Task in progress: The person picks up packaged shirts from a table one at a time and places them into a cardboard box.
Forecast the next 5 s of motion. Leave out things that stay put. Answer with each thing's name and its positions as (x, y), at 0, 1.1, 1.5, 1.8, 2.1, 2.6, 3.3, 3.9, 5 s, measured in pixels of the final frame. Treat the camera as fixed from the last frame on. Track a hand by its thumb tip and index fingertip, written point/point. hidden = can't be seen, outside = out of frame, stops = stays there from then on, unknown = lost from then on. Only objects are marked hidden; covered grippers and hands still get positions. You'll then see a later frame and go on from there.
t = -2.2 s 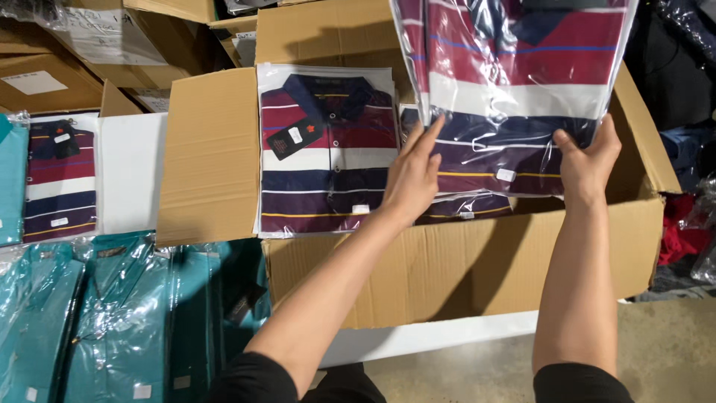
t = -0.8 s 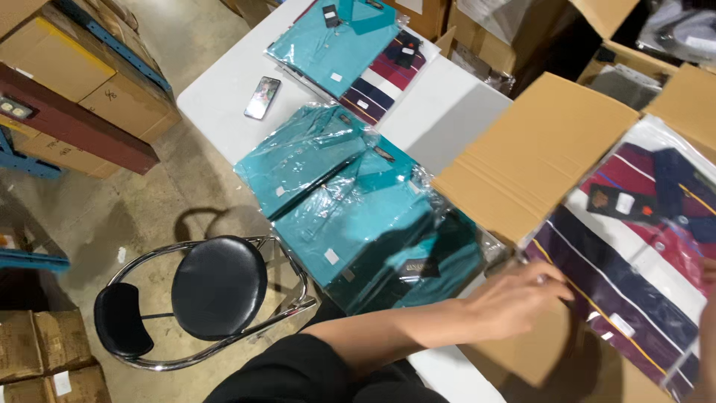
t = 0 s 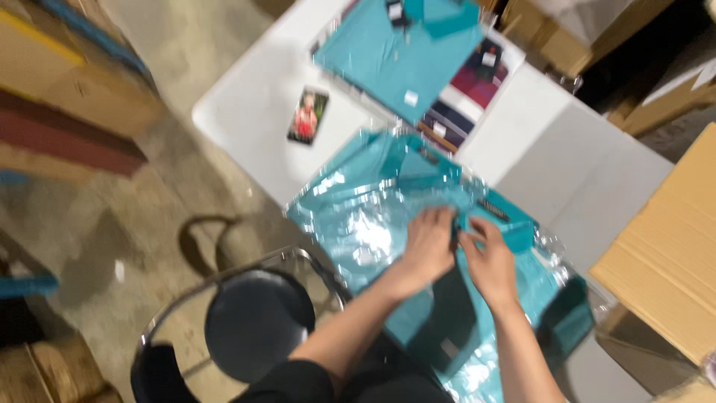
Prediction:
bagged teal polo shirts with black tag: (399, 54) (418, 56) (415, 50) (431, 60) (486, 195) (477, 271) (463, 254) stops
bagged maroon, white and navy striped polo shirts: (470, 90) (470, 90) (470, 90) (470, 90) (470, 90) (470, 90) (470, 90) (454, 89) (472, 69)
left hand: (455, 242)/(452, 214) (368, 54)/(340, 40) (364, 38)/(350, 25) (369, 27)/(361, 28) (390, 174)/(389, 171) (396, 276)/(389, 215) (409, 129)/(395, 103) (402, 75)/(397, 81) (417, 61)/(429, 37)
right hand: (464, 238)/(472, 222) (417, 95)/(453, 109) (416, 77)/(436, 91) (462, 101)/(489, 122) (530, 280)/(518, 309) (517, 333)/(528, 357) (449, 123)/(474, 131) (461, 126)/(489, 147) (461, 111)/(473, 112)

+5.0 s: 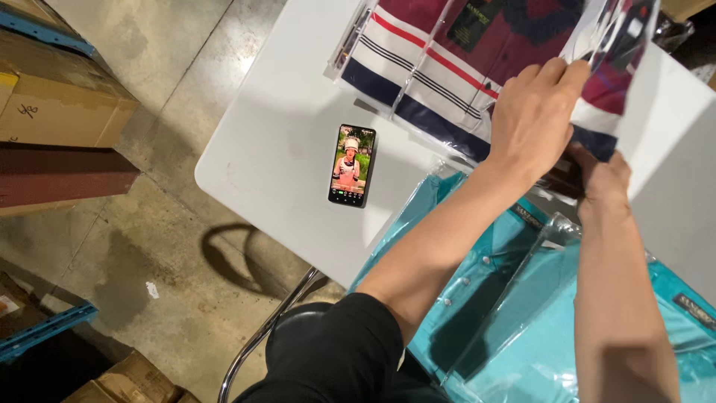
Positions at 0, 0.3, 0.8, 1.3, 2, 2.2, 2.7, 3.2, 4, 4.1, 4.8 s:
bagged maroon, white and navy striped polo shirts: (604, 90) outside outside outside outside outside outside outside hidden hidden hidden
left hand: (537, 113)/(570, 83) (673, 229)/(663, 248) outside outside outside outside outside outside outside outside (503, 239)/(505, 224)
right hand: (572, 146)/(588, 142) (710, 247)/outside outside outside outside outside outside outside outside outside (553, 246)/(567, 227)

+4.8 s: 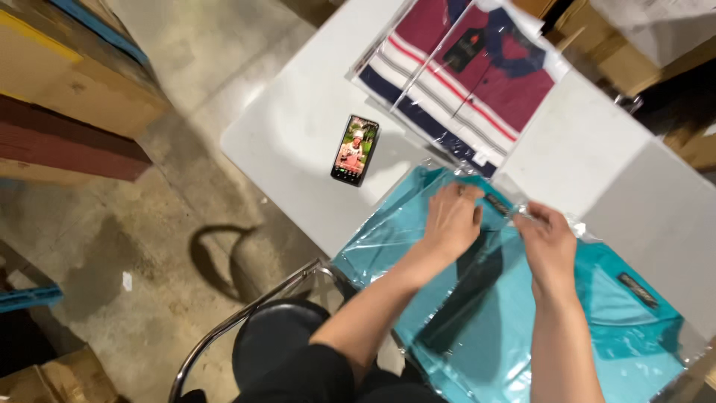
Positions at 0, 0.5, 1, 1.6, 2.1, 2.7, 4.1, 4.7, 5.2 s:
bagged maroon polo shirts with red-striped white band: (475, 90) (487, 78) (507, 78) (457, 58) (465, 55) (575, 155) outside outside outside
left hand: (477, 204)/(480, 192) (437, 114)/(426, 89) (455, 71)/(451, 69) (394, 60)/(386, 47) (396, 58)/(399, 39) (463, 157)/(468, 144) outside outside outside
right hand: (518, 212)/(530, 202) (482, 151)/(514, 156) (497, 141)/(524, 160) (462, 116)/(486, 124) (481, 94)/(496, 89) (580, 242)/(598, 241) outside outside outside

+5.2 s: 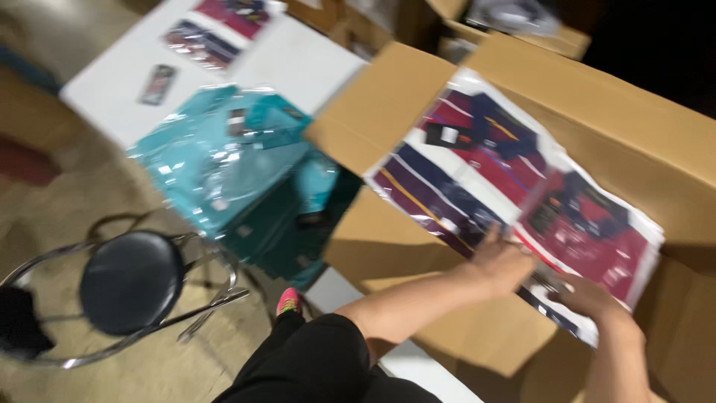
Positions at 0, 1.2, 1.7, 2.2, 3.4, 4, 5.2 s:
bagged maroon polo shirts with red-striped white band: (582, 246) hidden hidden hidden hidden hidden (491, 211)
bagged maroon, white and navy striped polo shirts: (222, 28) (222, 28) (222, 28) (222, 28) (228, 36) (209, 11) (360, 245)
left hand: (513, 271)/(531, 265) (183, 142)/(189, 123) (189, 91)/(196, 78) (192, 52)/(184, 43) (199, 45)/(187, 37) (175, 4)/outside (293, 234)/(291, 224)
right hand: (547, 293)/(546, 268) (207, 149)/(209, 133) (195, 96)/(201, 86) (226, 77)/(246, 83) (226, 62)/(238, 67) (221, 38)/(230, 31) (347, 351)/(348, 365)

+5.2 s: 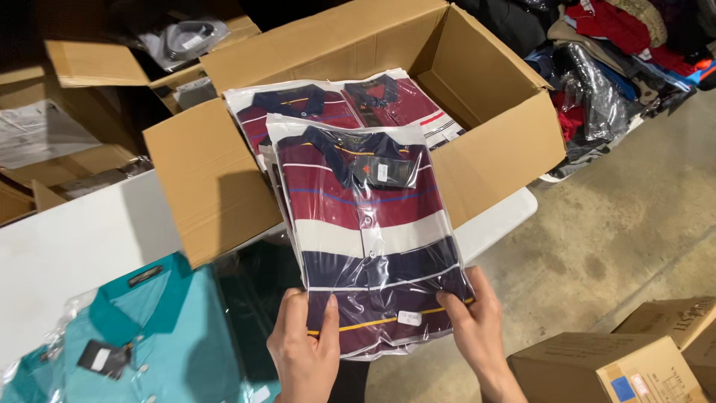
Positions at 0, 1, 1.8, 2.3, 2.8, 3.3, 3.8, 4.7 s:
bagged maroon, white and navy striped polo shirts: (369, 235) (409, 110) (412, 103) (412, 103) hidden hidden hidden hidden
bagged striped polo shirt with slanted black tag: (285, 112) (285, 112) (320, 129) (314, 127) (407, 99) (410, 105) (410, 105) hidden
bagged maroon polo shirt with red-striped white band: hidden hidden hidden hidden (305, 148) (305, 148) (306, 144) (380, 118)
left hand: (329, 300)/(316, 301) (388, 164)/(371, 164) (327, 171)/(269, 181) (279, 142)/(266, 147) (382, 153)/(372, 150) (384, 162)/(379, 156) (318, 176)/(270, 183) (380, 156)/(376, 144)
right hand: (445, 295)/(457, 297) (455, 138)/(463, 125) (369, 171)/(361, 163) (347, 157)/(356, 143) (449, 113)/(453, 100) (408, 155)/(396, 138) (347, 182)/(364, 154) (424, 132)/(419, 119)

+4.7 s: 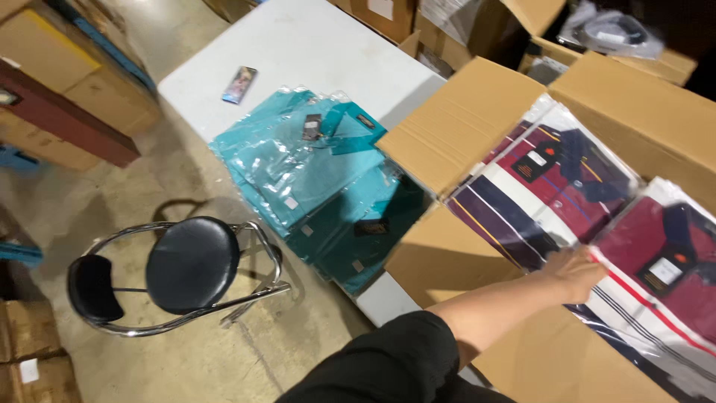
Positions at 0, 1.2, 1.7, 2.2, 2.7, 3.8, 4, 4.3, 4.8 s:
bagged teal polo shirts with black tag: (313, 157) (313, 157) (321, 173) (305, 158) (309, 145) (540, 199) (550, 202) (541, 200) (541, 200)
bagged maroon polo shirt with red-striped white band: (654, 280) hidden hidden hidden (666, 298) (666, 298) (666, 298) (666, 298) hidden
left hand: (576, 286)/(593, 277) (316, 184)/(319, 175) (306, 159)/(284, 138) (275, 148)/(267, 140) (257, 135)/(255, 107) (483, 235)/(497, 198) (479, 236)/(497, 203) (479, 225)/(476, 224) (311, 166)/(307, 153)
right hand: (670, 353)/(693, 343) (337, 230)/(344, 230) (322, 204)/(352, 214) (312, 184)/(342, 174) (345, 186)/(362, 165) (524, 260)/(564, 242) (527, 263)/(560, 244) (518, 247)/(541, 244) (310, 195)/(338, 186)

